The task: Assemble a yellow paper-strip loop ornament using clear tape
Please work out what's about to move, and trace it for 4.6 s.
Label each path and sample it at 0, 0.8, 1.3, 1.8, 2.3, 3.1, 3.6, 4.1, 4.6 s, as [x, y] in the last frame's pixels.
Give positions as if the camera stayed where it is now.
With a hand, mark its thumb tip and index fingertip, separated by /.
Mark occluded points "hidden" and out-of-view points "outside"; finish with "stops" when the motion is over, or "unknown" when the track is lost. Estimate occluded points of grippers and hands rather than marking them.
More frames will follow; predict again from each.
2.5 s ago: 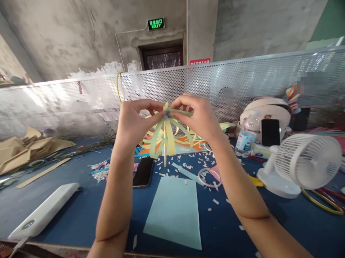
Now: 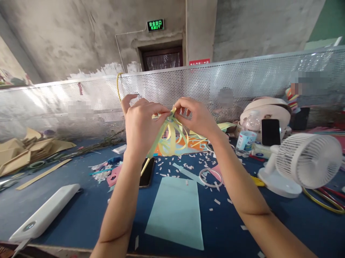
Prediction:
yellow paper-strip loop ornament: [170, 133] [170, 136] [169, 134] [170, 134] [170, 132] [171, 132] [166, 132] [183, 138] [189, 153]
thin roll of clear tape: [211, 178] [211, 178] [211, 178] [211, 178] [211, 178] [211, 178] [211, 178] [210, 177] [213, 167]
left hand: [167, 111]/[170, 115] [169, 116]/[172, 119] [168, 117]/[168, 113] [171, 117]/[168, 115] [168, 113]/[166, 113] [170, 115]/[168, 112] [168, 116]/[167, 113] [184, 129]/[184, 128] [183, 172]/[186, 175]
right hand: [174, 116]/[175, 116] [173, 116]/[174, 117] [174, 112]/[174, 116] [175, 113]/[176, 116] [174, 113]/[174, 115] [176, 111]/[176, 115] [195, 97]/[186, 106] [217, 179]/[219, 181] [214, 177]/[211, 175]

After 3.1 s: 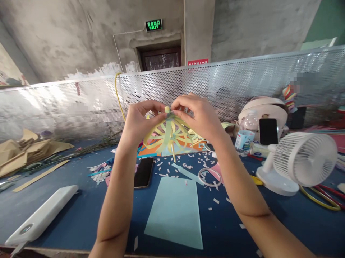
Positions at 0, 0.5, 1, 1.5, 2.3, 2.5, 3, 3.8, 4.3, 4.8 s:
yellow paper-strip loop ornament: [169, 132] [165, 132] [181, 138] [188, 153] [184, 152] stops
thin roll of clear tape: [210, 177] [210, 177] [208, 177] [211, 167] [210, 163] [209, 163] [212, 165] [209, 163] [214, 158] [214, 168]
left hand: [168, 115]/[167, 112] [166, 116]/[165, 113] [182, 129]/[182, 128] [181, 172]/[185, 175] [171, 159]/[175, 157] [181, 161]/[185, 159] [213, 167]/[219, 152] [212, 167]/[216, 167] [211, 156]/[218, 159] [217, 167]/[222, 163]
right hand: [175, 111]/[174, 115] [193, 97]/[184, 106] [216, 179]/[217, 180] [213, 177]/[210, 175] [216, 165]/[215, 167] [214, 168]/[214, 167] [215, 170]/[215, 174] [215, 170]/[217, 175] [215, 163]/[212, 156] [217, 161]/[218, 166]

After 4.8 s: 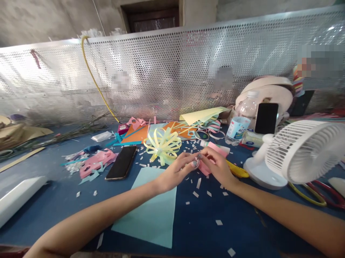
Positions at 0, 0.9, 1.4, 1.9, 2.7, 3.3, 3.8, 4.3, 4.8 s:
yellow paper-strip loop ornament: [162, 145] [164, 141] [156, 143] [153, 142] [154, 142] [155, 142] [155, 142] [155, 142] [153, 141]
thin roll of clear tape: [196, 161] [186, 162] [179, 162] [184, 158] stops
left hand: [197, 163]/[205, 157] [157, 151]/[162, 151] [146, 156]/[150, 154] [146, 159]/[147, 160] [146, 160]/[148, 161] [146, 159]/[148, 161] [147, 160]/[150, 159] [146, 160]/[149, 159] [144, 158]/[147, 158]
right hand: [199, 155]/[201, 160] [199, 157]/[197, 161] [170, 152]/[171, 159] [154, 153]/[154, 159] [156, 155]/[156, 158] [154, 156]/[157, 158] [155, 156]/[157, 158] [155, 155]/[165, 161] [155, 153]/[156, 155]

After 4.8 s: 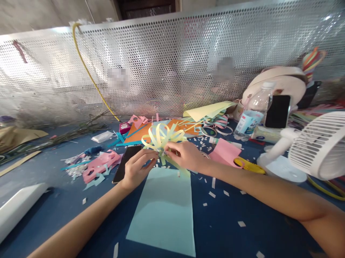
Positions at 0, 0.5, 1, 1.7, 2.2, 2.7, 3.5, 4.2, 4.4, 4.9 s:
left hand: [155, 159]/[159, 159] [155, 159]/[160, 159] [155, 160]/[160, 160] [157, 162]/[161, 161] [150, 153]/[152, 153] [149, 153]/[150, 153] [154, 160]/[155, 159] [156, 165]/[157, 164] stops
right hand: [167, 153]/[167, 155] [166, 155]/[166, 157] [165, 155]/[166, 157] [164, 156]/[169, 158] [171, 153]/[162, 149] [168, 164]/[158, 152] [165, 155]/[162, 152] [162, 165]/[162, 162] [163, 164]/[164, 162] [162, 162]/[165, 162]

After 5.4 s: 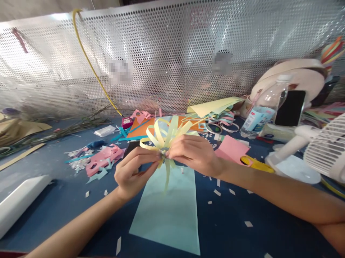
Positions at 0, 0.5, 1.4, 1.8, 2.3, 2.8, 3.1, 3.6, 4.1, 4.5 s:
right hand: [171, 158]/[170, 160] [174, 160]/[172, 167] [170, 158]/[174, 164] [176, 157]/[174, 166] [173, 159]/[171, 165] [171, 160]/[174, 165] [171, 161]/[173, 165] [172, 160]/[172, 165] [174, 156]/[179, 165] [171, 155]/[175, 159]

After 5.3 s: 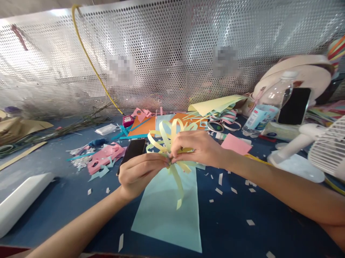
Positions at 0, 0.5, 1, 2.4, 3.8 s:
left hand: [163, 165]/[168, 167] [163, 164]/[168, 166] [164, 164]/[168, 166] [163, 161]/[167, 164] [161, 160]/[164, 160]

